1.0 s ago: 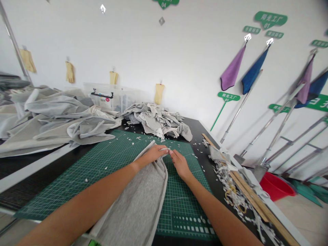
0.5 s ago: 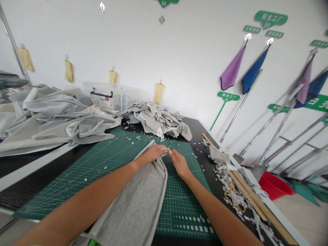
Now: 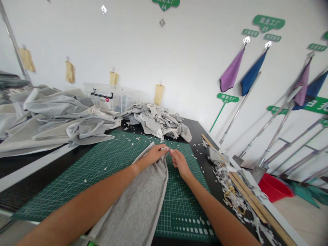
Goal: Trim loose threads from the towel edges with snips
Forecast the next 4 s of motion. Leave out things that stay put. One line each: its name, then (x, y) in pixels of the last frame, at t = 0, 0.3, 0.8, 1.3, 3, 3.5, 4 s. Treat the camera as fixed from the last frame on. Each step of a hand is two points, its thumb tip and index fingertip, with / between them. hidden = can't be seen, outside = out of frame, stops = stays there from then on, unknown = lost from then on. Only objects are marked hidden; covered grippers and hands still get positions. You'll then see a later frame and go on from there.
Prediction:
light grey towel: (137, 203) (138, 197) (165, 140) (156, 130) (93, 122) (89, 119) (101, 124)
blue thread snips: (171, 152) (172, 151) (190, 144) (216, 134) (190, 138) (186, 128) (183, 124)
left hand: (169, 148)/(169, 152) (168, 139)/(170, 140) (145, 94)/(146, 94) unknown
right hand: (172, 150)/(172, 156) (167, 152)/(169, 155) (178, 152)/(177, 153) (206, 141)/(212, 145) (187, 137)/(191, 140) (184, 126)/(186, 128) (181, 124)/(182, 124)

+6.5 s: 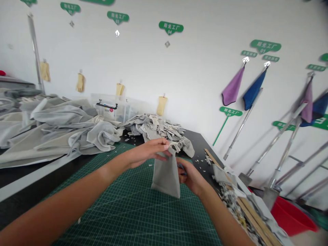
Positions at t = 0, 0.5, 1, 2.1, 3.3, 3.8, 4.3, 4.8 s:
grey white-edged towel: (166, 174) (154, 188) (152, 181) (183, 177) (191, 184) (177, 157) (155, 207) (153, 208)
blue thread snips: (181, 167) (173, 175) (165, 182) (217, 131) (263, 105) (246, 165) (229, 212) (171, 172)
left hand: (169, 146)/(170, 150) (148, 156)/(151, 155) (146, 156)/(151, 157) (156, 193)/(156, 189) (156, 177)/(162, 179) (128, 154)/(126, 161) (116, 171)/(118, 168) (134, 162)/(135, 161)
right hand: (175, 158)/(179, 167) (161, 185)/(168, 195) (161, 186)/(169, 196) (204, 133)/(217, 145) (240, 110)/(266, 126) (232, 166)/(239, 173) (217, 216)/(217, 220) (166, 175)/(167, 179)

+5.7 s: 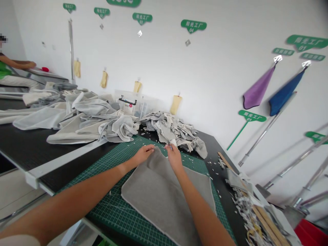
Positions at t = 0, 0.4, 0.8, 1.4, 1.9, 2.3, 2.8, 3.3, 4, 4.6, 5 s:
blue thread snips: (170, 146) (166, 151) (164, 151) (160, 153) stops
right hand: (166, 145)/(164, 148) (162, 152)/(161, 152) (160, 152)/(160, 153) (159, 152)/(158, 153) (161, 150)/(159, 152) (160, 151)/(158, 155) (159, 151)/(158, 153) stops

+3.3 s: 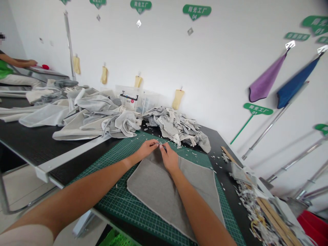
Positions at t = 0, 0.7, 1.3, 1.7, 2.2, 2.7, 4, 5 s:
blue thread snips: (163, 146) (162, 147) (162, 147) (162, 147) (162, 147) (162, 147) (169, 144) (207, 165)
left hand: (159, 145)/(161, 145) (159, 144)/(160, 145) (159, 145)/(160, 147) (159, 145)/(160, 147) (159, 145)/(160, 147) (159, 145)/(160, 147) (155, 144)/(157, 144) (185, 155)/(186, 153)
right hand: (162, 146)/(162, 148) (161, 147)/(162, 149) (161, 147)/(162, 149) (161, 147)/(162, 149) (161, 148)/(161, 149) (161, 148)/(161, 149) (169, 144)/(166, 149) (203, 165)/(204, 170)

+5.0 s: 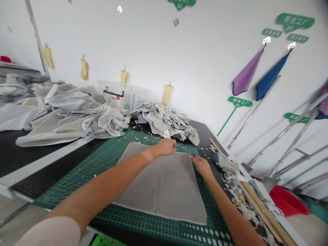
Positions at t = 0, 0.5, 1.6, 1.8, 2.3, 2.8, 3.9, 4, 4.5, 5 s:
left hand: (174, 149)/(175, 148) (187, 156)/(189, 155) stops

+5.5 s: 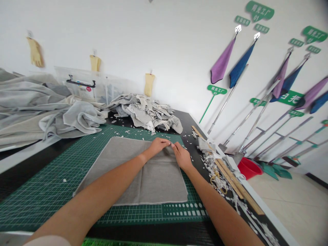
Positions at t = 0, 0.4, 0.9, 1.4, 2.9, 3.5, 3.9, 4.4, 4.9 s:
grey white-edged towel: (140, 170) (140, 170) (140, 170) (143, 158) (143, 181) (143, 187) stops
left hand: (171, 143)/(172, 144) (171, 143)/(172, 144) (171, 143)/(173, 144) (163, 114)/(165, 114) (159, 136)/(161, 132) (165, 145)/(166, 144) stops

